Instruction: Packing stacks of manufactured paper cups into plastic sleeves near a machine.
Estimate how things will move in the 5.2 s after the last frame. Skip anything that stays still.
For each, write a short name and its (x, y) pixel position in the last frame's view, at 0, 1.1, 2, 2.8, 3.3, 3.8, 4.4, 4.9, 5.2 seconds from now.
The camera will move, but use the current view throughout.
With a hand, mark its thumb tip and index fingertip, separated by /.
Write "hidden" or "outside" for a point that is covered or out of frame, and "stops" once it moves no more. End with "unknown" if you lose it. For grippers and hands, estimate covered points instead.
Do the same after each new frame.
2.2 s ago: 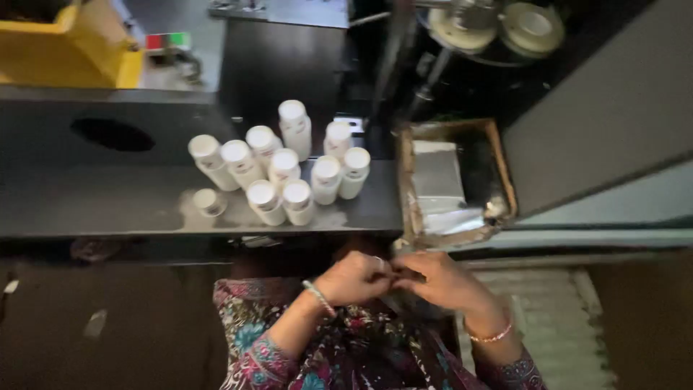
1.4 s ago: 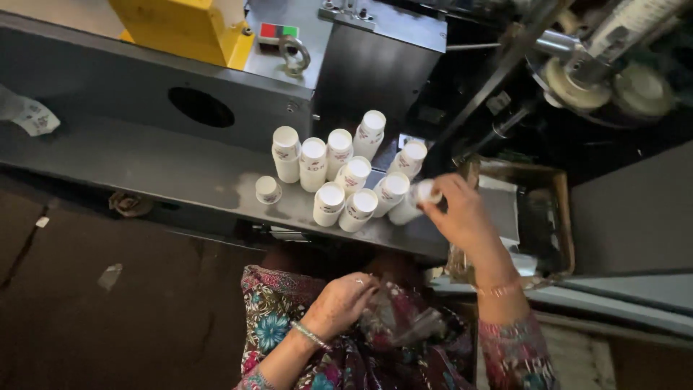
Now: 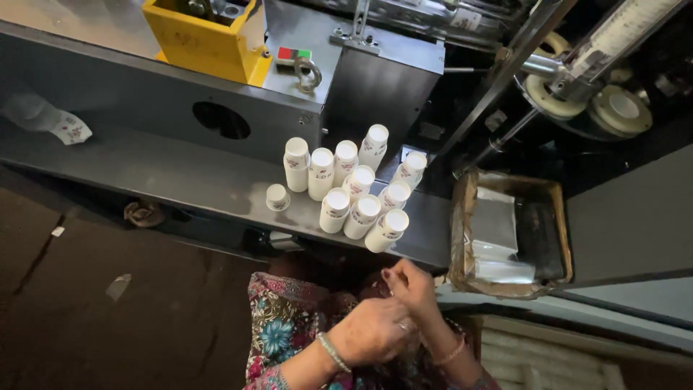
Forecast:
stack of white paper cups: (387, 231) (403, 343) hidden hidden hidden hidden hidden hidden hidden
stack of white paper cups: (393, 198) (393, 198) (393, 198) (393, 198) (393, 198) (388, 203) (381, 226) stops
clear plastic sleeve: (417, 341) (400, 332) hidden hidden hidden hidden hidden hidden hidden
clear plastic sleeve: hidden hidden hidden (495, 243) (455, 300) (391, 308) (414, 308) (412, 330) (406, 326)
left hand: (411, 333)/(409, 328) (386, 269)/(388, 263) (405, 289)/(407, 286) (478, 270)/(476, 265) (443, 236)/(446, 258) (389, 279)/(377, 284) (393, 291)/(406, 271) (391, 290)/(390, 300) (399, 308)/(395, 306)
right hand: (387, 272)/(394, 277) (398, 295)/(393, 290) (516, 261)/(513, 252) (535, 278)/(532, 268) (480, 296)/(476, 288) (395, 212)/(404, 200) (403, 285)/(400, 265) (402, 300)/(406, 290) (389, 265)/(388, 268)

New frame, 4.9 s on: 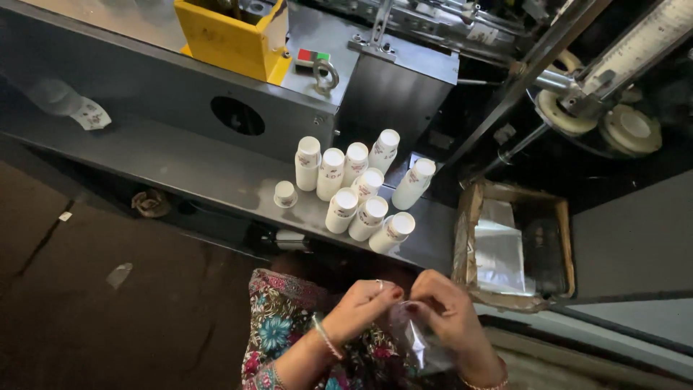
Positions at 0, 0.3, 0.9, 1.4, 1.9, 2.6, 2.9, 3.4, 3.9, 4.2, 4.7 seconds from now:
stack of white paper cups: (392, 232) (392, 232) (394, 254) (404, 340) (436, 329) hidden hidden hidden hidden hidden hidden
stack of white paper cups: (414, 184) (414, 184) (414, 184) (414, 184) (414, 184) (414, 184) (414, 184) (414, 184) (416, 184) (406, 213) (395, 229)
clear plastic sleeve: (418, 338) (411, 334) (389, 248) (402, 329) (437, 322) hidden hidden hidden hidden hidden hidden
clear plastic sleeve: hidden hidden hidden hidden hidden (488, 255) (507, 268) (479, 306) (408, 318) (403, 327) (415, 326)
left hand: (399, 296)/(398, 307) (406, 316)/(402, 313) (367, 261)/(368, 258) (396, 269)/(403, 266) (424, 313)/(425, 300) (439, 265)/(441, 263) (494, 277)/(491, 272) (453, 253)/(452, 274) (397, 274)/(388, 279) (396, 301)/(389, 297) (397, 295)/(411, 282)
right hand: (410, 307)/(415, 297) (396, 271)/(395, 275) (397, 249)/(398, 240) (410, 297)/(405, 292) (439, 334)/(453, 327) (482, 252)/(488, 251) (537, 288)/(534, 279) (493, 300)/(493, 292) (430, 183)/(436, 177) (412, 213)/(425, 197) (412, 290)/(405, 276)

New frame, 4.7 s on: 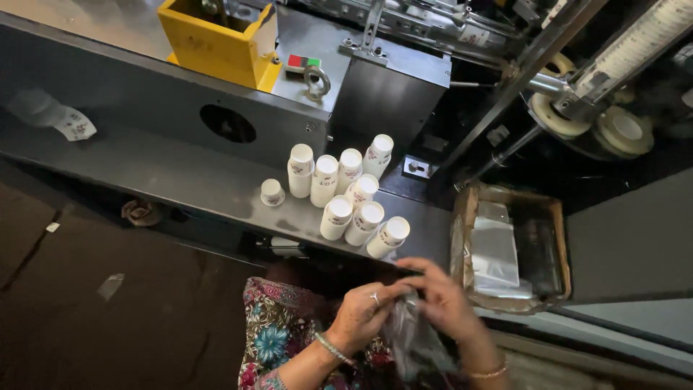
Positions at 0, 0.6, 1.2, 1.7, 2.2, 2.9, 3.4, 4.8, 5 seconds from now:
stack of white paper cups: (389, 237) (389, 237) (389, 245) (391, 307) (413, 343) hidden hidden hidden hidden
stack of white paper cups: (378, 156) (378, 156) (378, 156) (378, 156) (378, 156) (378, 156) (378, 156) (373, 158) (392, 196)
clear plastic sleeve: (412, 336) (408, 333) (413, 256) (395, 319) (418, 330) hidden hidden hidden hidden
clear plastic sleeve: hidden hidden hidden hidden hidden (481, 246) (490, 253) (387, 330) (396, 332)
left hand: (392, 305)/(406, 291) (402, 309)/(391, 312) (375, 248)/(379, 246) (367, 271)/(366, 265) (423, 334)/(425, 301) (417, 290)/(419, 291) (477, 268)/(484, 255) (385, 299)/(376, 298) (372, 294)/(362, 297)
right hand: (408, 299)/(400, 285) (406, 302)/(408, 301) (401, 226)/(398, 224) (395, 259)/(393, 255) (453, 276)/(456, 271) (480, 250)/(485, 246) (488, 268)/(493, 264) (372, 160)/(382, 148) (398, 202)/(403, 186)

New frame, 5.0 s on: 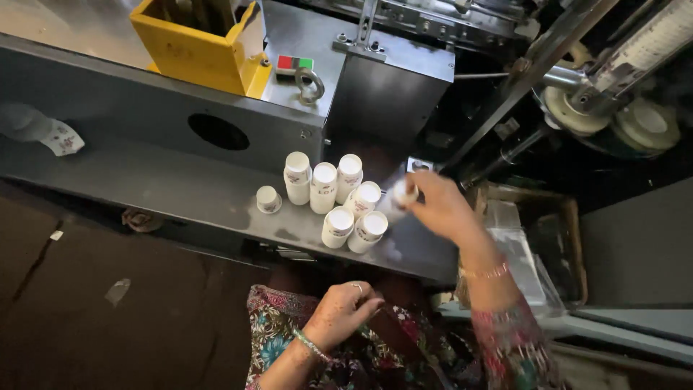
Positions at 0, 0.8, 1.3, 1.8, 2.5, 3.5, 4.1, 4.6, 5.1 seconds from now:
stack of white paper cups: (398, 199) (392, 247) (396, 233) (391, 246) (391, 236) stops
clear plastic sleeve: (406, 341) (419, 359) (402, 326) (411, 325) (412, 329) (425, 331) (426, 325) (422, 330) (402, 345)
clear plastic sleeve: (525, 271) (525, 271) (525, 271) (525, 271) (525, 271) (531, 307) (501, 255) (498, 243) (514, 258)
left hand: (380, 302)/(369, 304) (394, 310)/(410, 298) (379, 276)/(390, 257) (380, 272)/(394, 256) (395, 310)/(403, 285) (388, 313)/(405, 292) (396, 305)/(413, 286) (391, 311)/(408, 291) (383, 289)/(390, 288)
right hand: (405, 204)/(410, 188) (428, 342)/(433, 338) (405, 245)/(413, 233) (402, 252)/(413, 242) (434, 211)/(440, 198) (558, 316)/(544, 314) (486, 238)/(484, 214) (495, 213)/(492, 205) (410, 308)/(407, 313)

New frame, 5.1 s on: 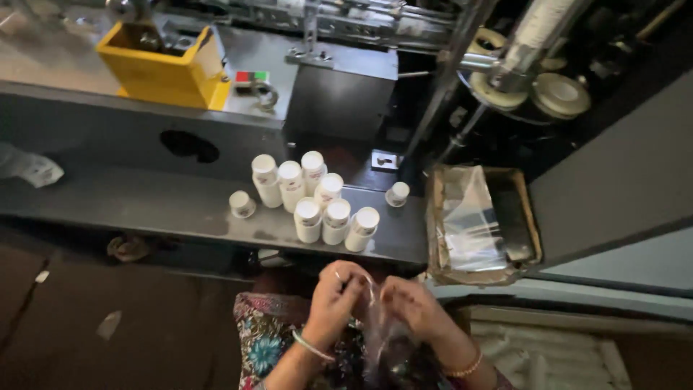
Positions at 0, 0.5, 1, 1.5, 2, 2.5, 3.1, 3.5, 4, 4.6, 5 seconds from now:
stack of white paper cups: (363, 229) (363, 229) (373, 250) (387, 337) (362, 344) (360, 343) (362, 337) (362, 337) (362, 333) (360, 328) (360, 325)
clear plastic sleeve: (381, 330) (389, 319) (397, 217) (384, 326) (361, 342) (359, 341) (361, 335) (361, 335) (361, 332) (359, 327) (359, 324)
left hand: (358, 279)/(364, 277) (383, 308)/(375, 308) (350, 258)/(352, 257) (367, 259)/(370, 253) (379, 297)/(378, 289) (368, 277)/(375, 287) (361, 271)/(369, 281) (358, 269)/(367, 278) (353, 268)/(367, 274) (350, 262)/(365, 269) (349, 260)/(364, 267)
right hand: (387, 296)/(386, 302) (378, 272)/(382, 276) (379, 246)/(376, 236) (375, 292)/(370, 288) (390, 309)/(381, 300) (388, 298)/(387, 290) (384, 306)/(381, 283) (380, 311)/(380, 282) (378, 311)/(376, 277) (375, 322)/(371, 281) (375, 326)/(370, 285)

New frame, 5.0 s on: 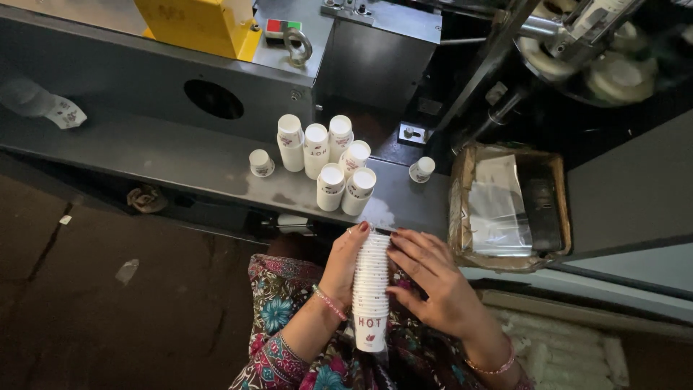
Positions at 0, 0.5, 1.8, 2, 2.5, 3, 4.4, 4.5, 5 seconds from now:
stack of white paper cups: (358, 191) (358, 191) (362, 178) (373, 168) (377, 159) (382, 146) (364, 150) stops
long stack of white paper cups: (601, 15) (601, 15) (601, 15) (601, 15) hidden hidden (420, 180) (421, 172) (407, 165)
left hand: (365, 226)/(380, 235) (358, 221)/(373, 224) (368, 206)/(367, 207) (386, 198)/(382, 198) (392, 197)/(391, 199) (393, 188)/(393, 188) (375, 219)/(362, 196) (367, 219)/(358, 203) (348, 217)/(354, 199)
right hand: (388, 295)/(388, 253) (386, 293)/(386, 257) (650, 144)/(589, 152) outside unknown

